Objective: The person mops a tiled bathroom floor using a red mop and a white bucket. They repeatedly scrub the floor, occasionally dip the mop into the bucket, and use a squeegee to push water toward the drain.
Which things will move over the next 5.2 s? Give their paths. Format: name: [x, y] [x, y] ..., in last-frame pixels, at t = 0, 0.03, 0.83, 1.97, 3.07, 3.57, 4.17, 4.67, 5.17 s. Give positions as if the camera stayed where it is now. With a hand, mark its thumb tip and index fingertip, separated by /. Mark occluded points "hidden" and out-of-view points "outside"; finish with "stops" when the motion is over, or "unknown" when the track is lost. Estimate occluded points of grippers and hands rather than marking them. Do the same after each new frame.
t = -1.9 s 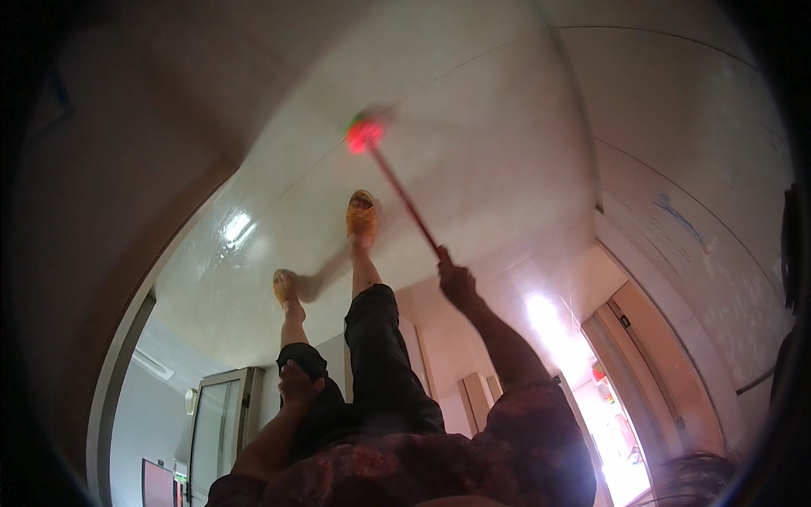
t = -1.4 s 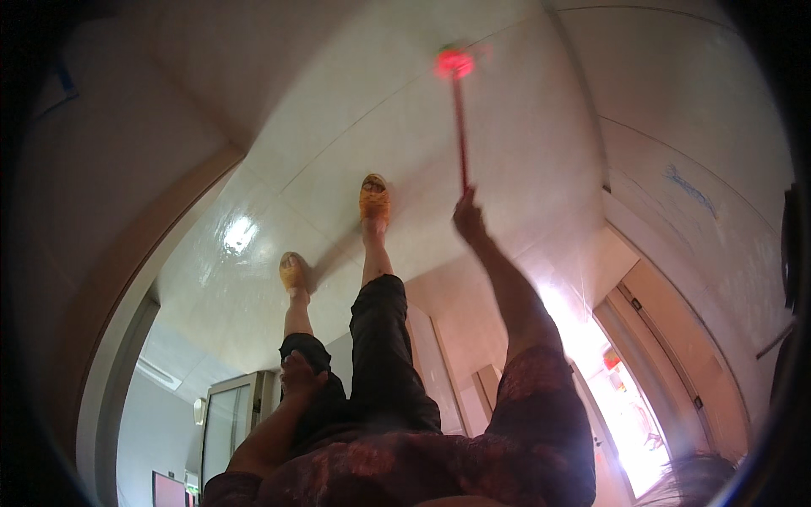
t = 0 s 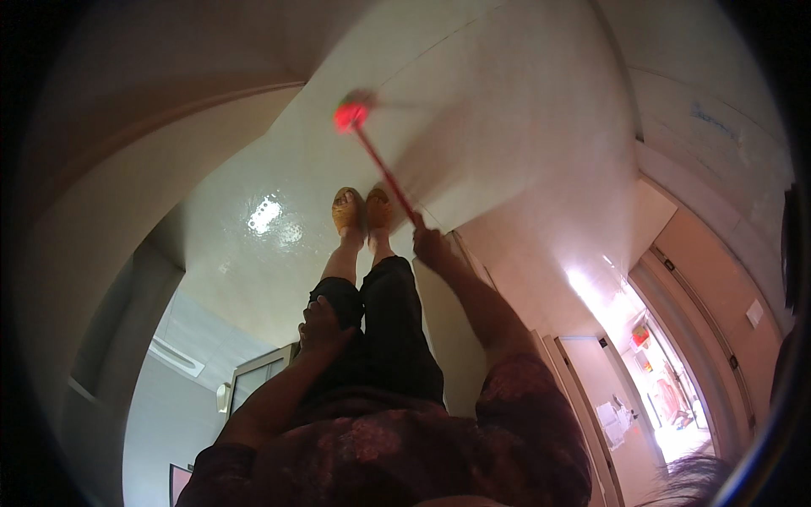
red long-handled scrub brush: [379, 162] [371, 176] [402, 178] [463, 171] [298, 257] [328, 160] [407, 208] [317, 284] [348, 257]
left hand: [352, 328]/[318, 296] [353, 330]/[319, 298] [360, 343]/[328, 313] [323, 356]/[298, 331] [321, 376]/[297, 356] [317, 380]/[293, 359] [319, 383]/[296, 362] [307, 384]/[284, 362] [278, 385]/[260, 362]
right hand: [425, 219]/[430, 199] [417, 231]/[419, 212] [439, 249]/[441, 245] [440, 227]/[445, 230] [337, 298]/[347, 299] [328, 217]/[335, 213] [413, 261]/[419, 260] [351, 331]/[349, 312] [343, 312]/[349, 304]

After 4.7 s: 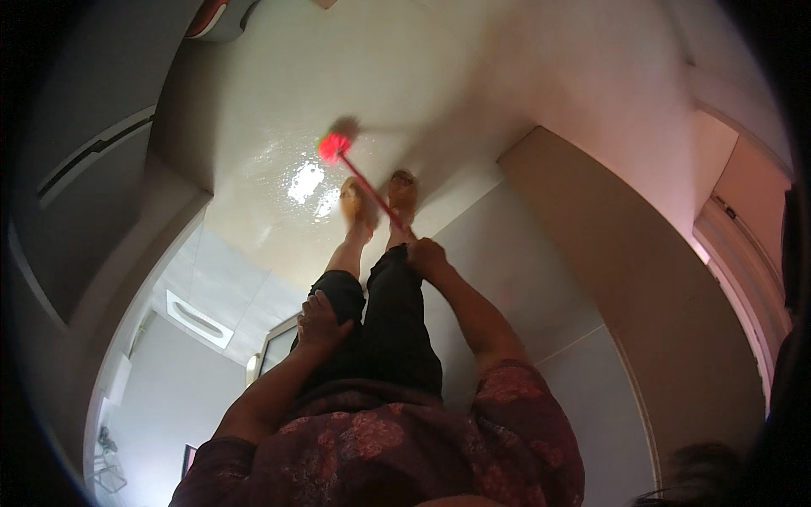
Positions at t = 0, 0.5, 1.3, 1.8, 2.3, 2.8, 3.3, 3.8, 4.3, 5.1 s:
red long-handled scrub brush: [367, 189] [406, 159] [381, 212] [463, 191] [382, 172] [295, 233] [318, 156] [378, 53] [272, 168] [278, 141]
left hand: [350, 324]/[317, 292] [309, 333]/[286, 301] [294, 353]/[273, 324] [300, 358]/[278, 328] [303, 348]/[281, 321] [304, 354]/[280, 326] [302, 352]/[278, 322] [307, 328]/[281, 303] [364, 317]/[324, 305] [395, 295]/[362, 293]
right hand: [411, 252]/[409, 226] [400, 233]/[406, 223] [355, 274]/[364, 260] [432, 229]/[437, 224] [380, 238]/[386, 233] [322, 289]/[324, 267] [331, 220]/[335, 205] [385, 97]/[394, 97] [324, 192]/[317, 173] [332, 158]/[333, 143]

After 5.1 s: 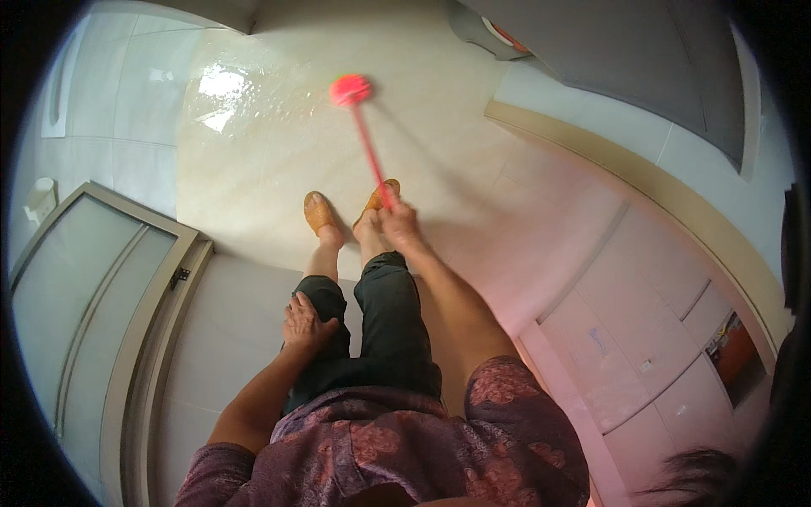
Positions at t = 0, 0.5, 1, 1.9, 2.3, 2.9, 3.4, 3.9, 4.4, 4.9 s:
red long-handled scrub brush: [367, 143] [343, 119] [481, 107] [406, 164] [458, 121] [412, 82] [310, 91] [310, 91] outside [391, 11]
left hand: [332, 323]/[299, 297] [343, 318]/[304, 295] [356, 322]/[317, 303] [358, 321]/[323, 307] [360, 322]/[324, 309] [350, 313]/[314, 297] [361, 301]/[324, 290] [380, 292]/[346, 294] [392, 290]/[359, 294] [390, 290]/[356, 294]
right hand: [381, 209]/[385, 198] [361, 190]/[367, 159] [467, 153]/[477, 148] [407, 221]/[413, 207] [439, 153]/[440, 152] [412, 126]/[416, 123] [353, 137]/[352, 121] [369, 131]/[369, 112] [318, 34]/[329, 24] [414, 55]/[415, 52]

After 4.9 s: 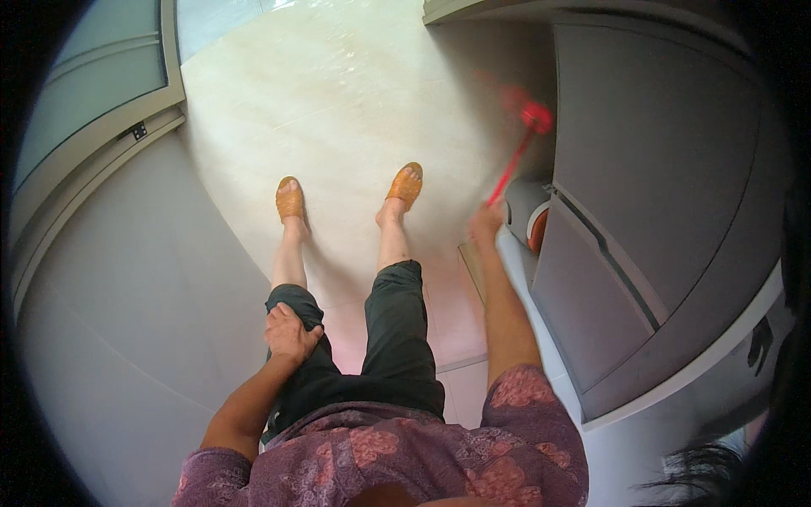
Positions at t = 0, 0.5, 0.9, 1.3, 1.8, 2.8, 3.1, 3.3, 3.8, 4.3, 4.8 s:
red long-handled scrub brush: [516, 158] [379, 135] [484, 153] [417, 127] [380, 146] [474, 215] [378, 175] [308, 143] [296, 161] [363, 234] [378, 199]
left hand: [316, 330]/[284, 311] [311, 332]/[280, 313] [305, 336]/[276, 318] [309, 335]/[279, 316] [312, 334]/[282, 316] [295, 336]/[268, 315] [279, 337]/[253, 314] stops
right hand: [489, 198]/[491, 195] [381, 207]/[385, 203] [452, 181]/[450, 181] [407, 190]/[417, 180] [372, 225]/[374, 215] [456, 242]/[442, 255] [339, 206]/[334, 218] [286, 199]/[276, 214] [261, 202]/[259, 211] [333, 243]/[331, 251] [347, 234]/[342, 251]

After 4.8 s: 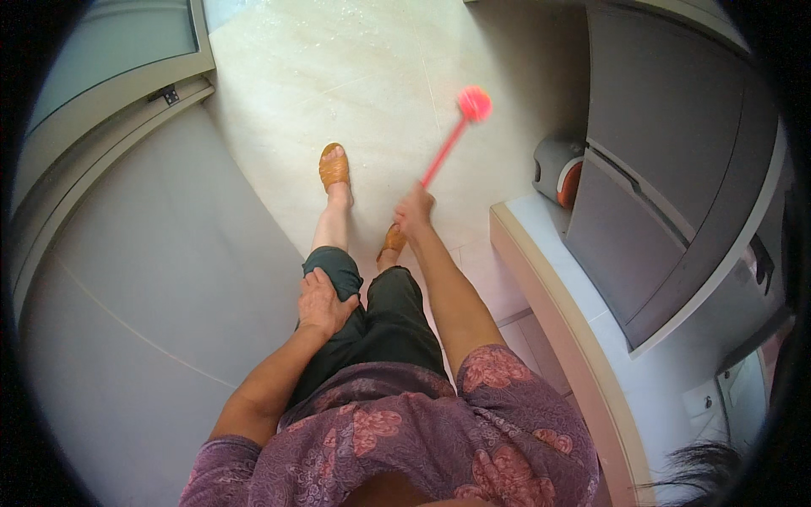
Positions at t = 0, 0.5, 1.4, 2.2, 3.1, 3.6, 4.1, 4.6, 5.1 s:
red long-handled scrub brush: [449, 144] [391, 47] outside [352, 126] [335, 90] [344, 176] [384, 263] [372, 155] [372, 111]
left hand: [352, 299]/[321, 276] [360, 289]/[327, 268] [452, 269]/[417, 272] [490, 281]/[452, 286] [492, 276]/[458, 280] [498, 271]/[465, 279] [496, 274]/[466, 279] [499, 268]/[466, 276] [509, 257]/[473, 265]
right hand: [417, 180]/[415, 197] [370, 99]/[368, 113] [487, 52]/[484, 55] [428, 134]/[422, 126] [408, 111]/[402, 101] [411, 150]/[384, 150] [416, 233]/[407, 231] [456, 150]/[428, 146] [454, 91]/[426, 87]

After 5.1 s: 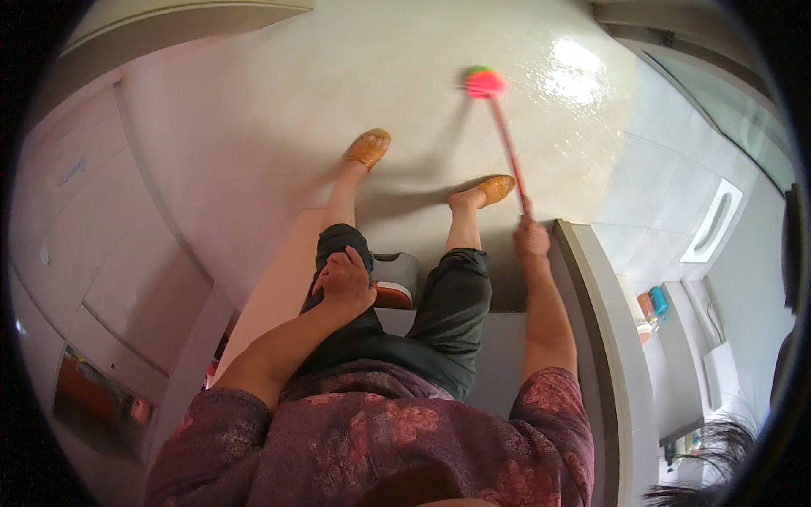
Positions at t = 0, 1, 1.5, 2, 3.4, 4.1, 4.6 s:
red long-handled scrub brush: [507, 146] [446, 132] [576, 166] [539, 61] [523, 71] [567, 93] [551, 198]
left hand: [370, 288]/[347, 248] [364, 287]/[346, 243] [376, 280]/[357, 233] [390, 247]/[383, 177] [370, 131]/[403, 62] [425, 128]/[458, 55] [421, 56]/[470, 12]
right hand: [519, 224]/[523, 201] [479, 214]/[478, 186] [549, 231]/[564, 210] [546, 125]/[543, 110] [508, 145]/[516, 125] [553, 149]/[551, 145] [513, 216]/[505, 210]

